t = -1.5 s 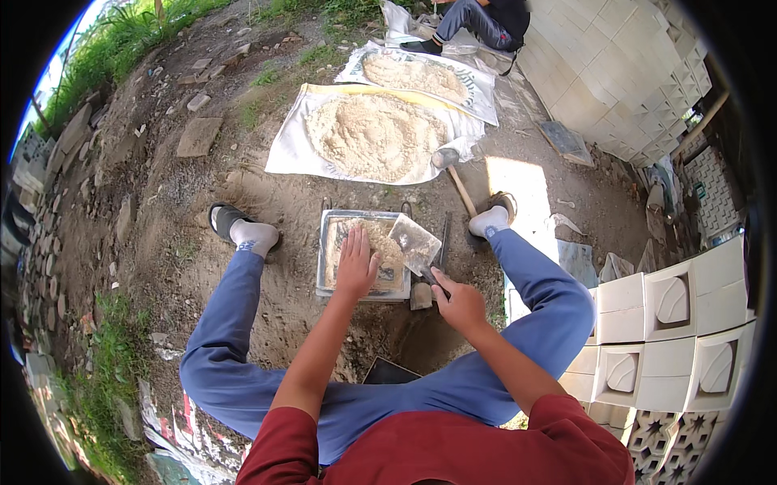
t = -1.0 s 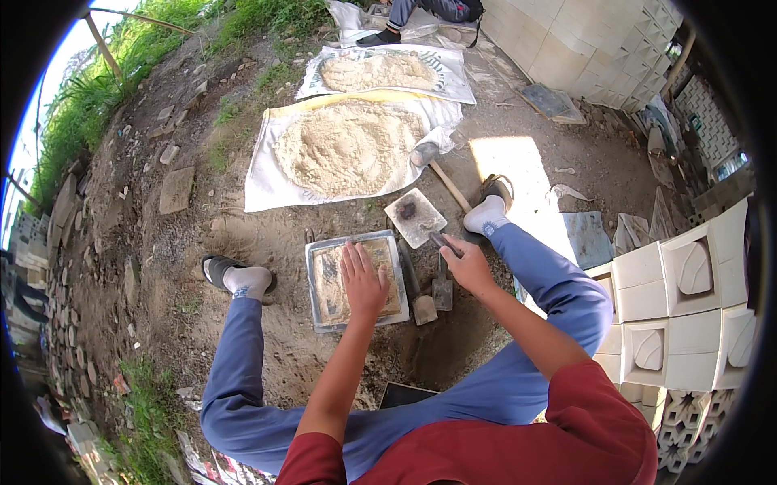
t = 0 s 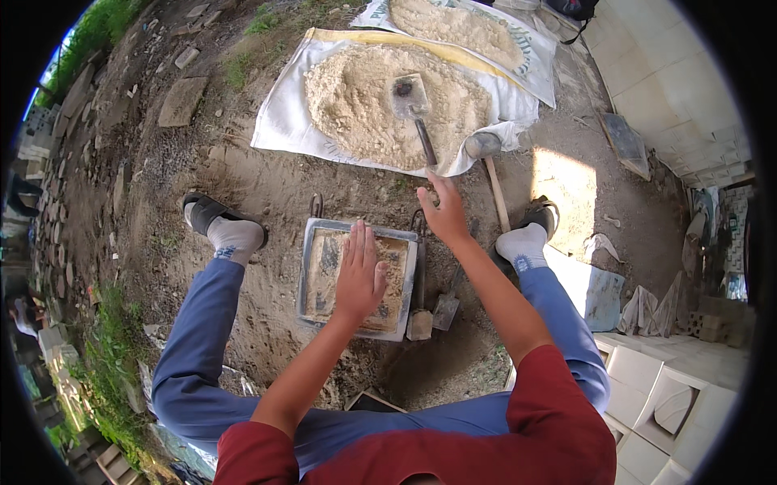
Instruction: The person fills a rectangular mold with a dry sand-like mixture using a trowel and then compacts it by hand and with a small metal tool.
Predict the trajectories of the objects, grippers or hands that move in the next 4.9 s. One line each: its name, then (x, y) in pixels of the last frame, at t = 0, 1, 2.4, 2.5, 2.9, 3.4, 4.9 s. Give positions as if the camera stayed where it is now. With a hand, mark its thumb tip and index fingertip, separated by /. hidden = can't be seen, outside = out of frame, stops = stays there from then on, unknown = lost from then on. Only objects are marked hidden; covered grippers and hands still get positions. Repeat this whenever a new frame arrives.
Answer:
left hand: (382, 261)/(368, 228) (326, 276)/(309, 250) (347, 274)/(335, 243) (352, 273)/(344, 242) (349, 294)/(346, 262) (371, 293)/(377, 261) (346, 326)/(348, 292)
right hand: (419, 190)/(427, 169) (362, 258)/(392, 227) (382, 265)/(402, 231) (379, 268)/(399, 233) (376, 305)/(387, 268) (427, 286)/(444, 261) (372, 340)/(377, 307)

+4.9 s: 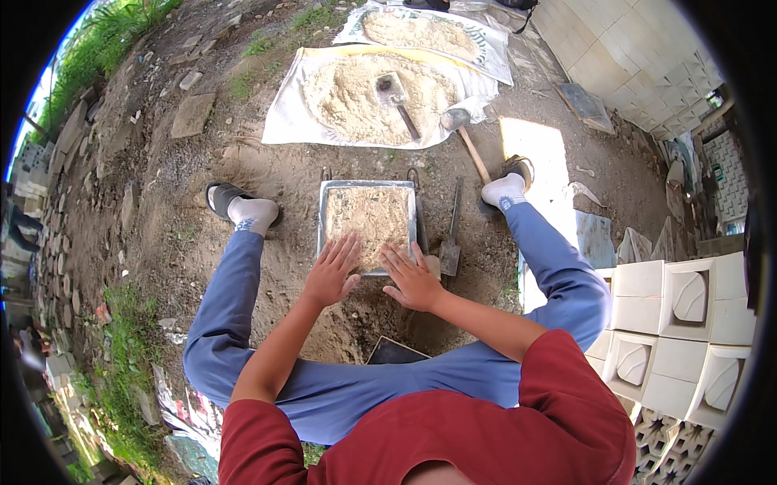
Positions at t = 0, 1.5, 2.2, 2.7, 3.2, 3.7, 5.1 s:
metal tamper with pipe handle and block head: (424, 239) (438, 244) (425, 267) (426, 274) (439, 227) (356, 188) (314, 178)
left hand: (359, 276)/(358, 242) (381, 243)/(366, 212) (371, 240)/(354, 209) (375, 237)/(355, 207) (386, 234)/(365, 203) (355, 232)/(344, 205) (351, 233)/(345, 206)
right hand: (386, 285)/(386, 251) (432, 231)/(437, 233) (435, 234)/(440, 249) (441, 235)/(446, 257) (469, 188)/(470, 220) (391, 154)/(394, 183) (358, 174)/(367, 197)

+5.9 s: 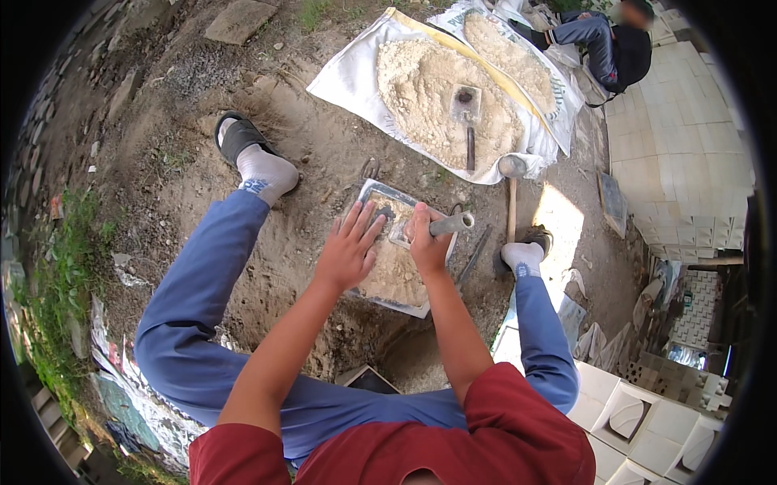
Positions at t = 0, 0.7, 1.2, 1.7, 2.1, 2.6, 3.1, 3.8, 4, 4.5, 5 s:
metal tamper with pipe handle and block head: (427, 228) (436, 235) (431, 239) (421, 242) (421, 246) (427, 250) (438, 260) (430, 252) (429, 252) (446, 261) (456, 262)
right hand: (422, 203)/(414, 229) (425, 208)/(421, 235) (421, 214)/(415, 239) (412, 218)/(405, 242) (411, 224)/(406, 249) (415, 226)/(412, 252) (433, 232)/(427, 259) (424, 231)/(420, 256) (423, 230)/(418, 254) (434, 233)/(430, 257) (450, 236)/(446, 261)

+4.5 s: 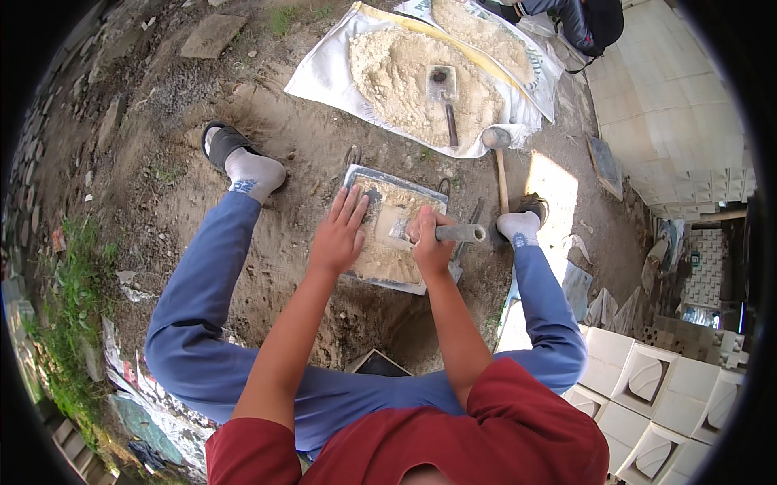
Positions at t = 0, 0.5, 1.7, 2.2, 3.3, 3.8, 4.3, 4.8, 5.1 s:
metal tamper with pipe handle and block head: (433, 233) (444, 232) (439, 214) (427, 209) (411, 222) (417, 226) (423, 223) (416, 205) (422, 206)
right hand: (418, 206)/(417, 231) (435, 208)/(435, 233) (423, 187)/(424, 214) (415, 185)/(414, 212) (398, 202)/(399, 227) (406, 202)/(406, 228) (407, 196)/(405, 223) (401, 181)/(400, 208) (405, 181)/(402, 207)

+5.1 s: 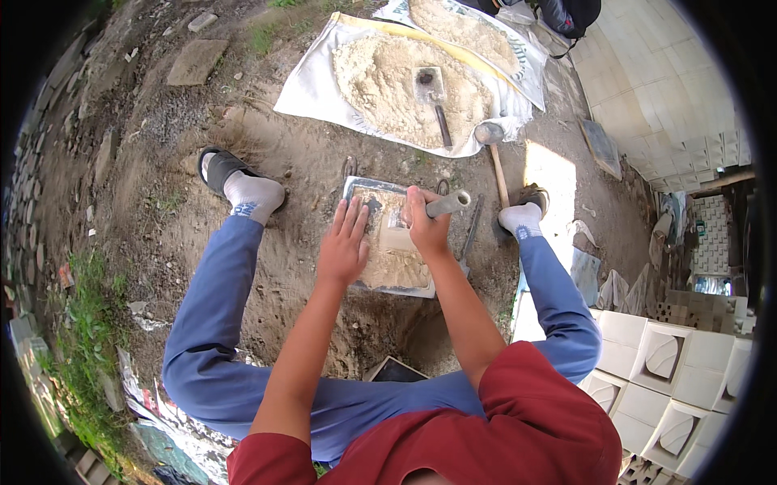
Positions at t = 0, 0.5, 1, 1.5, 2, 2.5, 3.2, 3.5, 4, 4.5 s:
metal tamper with pipe handle and block head: (427, 211) (444, 219) (454, 225) (450, 225) (435, 228) (433, 218) (425, 222) (429, 214) (427, 214) (520, 278)
right hand: (407, 188)/(408, 213) (432, 198)/(433, 225) (443, 202)/(444, 229) (434, 204)/(432, 229) (421, 205)/(420, 232) (418, 196)/(418, 222) (414, 196)/(412, 221) (416, 191)/(415, 216) (413, 194)/(413, 217) (521, 253)/(514, 278)

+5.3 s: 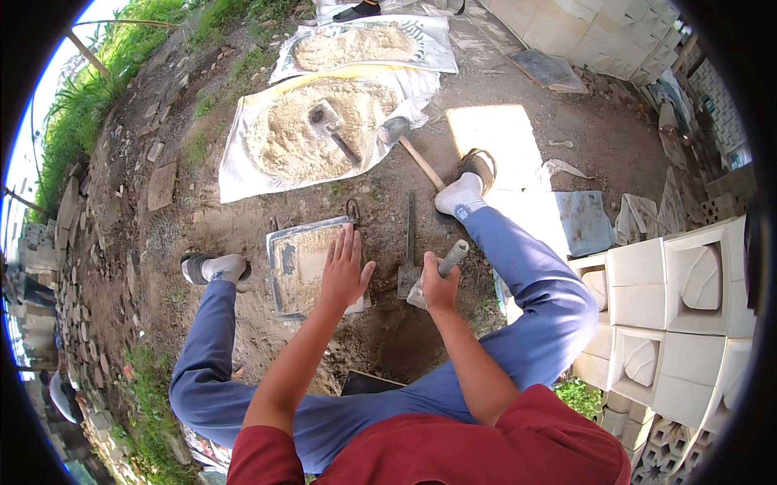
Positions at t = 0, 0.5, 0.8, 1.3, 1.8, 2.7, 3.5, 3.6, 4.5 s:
metal tamper with pipe handle and block head: (437, 275) (426, 276) (426, 273) (424, 282) (430, 286) (425, 283) (433, 281) (433, 281) (407, 276)
left hand: (372, 262)/(356, 232) (370, 293)/(359, 260) (348, 292)/(324, 264) (345, 274)/(291, 261) (319, 238)/(286, 228) (320, 242)/(302, 217) (300, 250)/(291, 231) (299, 247)/(294, 231) (300, 250)/(297, 246)
right hand: (427, 252)/(425, 276) (418, 254)/(420, 279) (419, 252)/(419, 276) (419, 257)/(420, 279) (423, 266)/(428, 277) (420, 270)/(425, 276) (429, 268)/(441, 272) (427, 266)/(442, 266) (323, 248)/(321, 237)

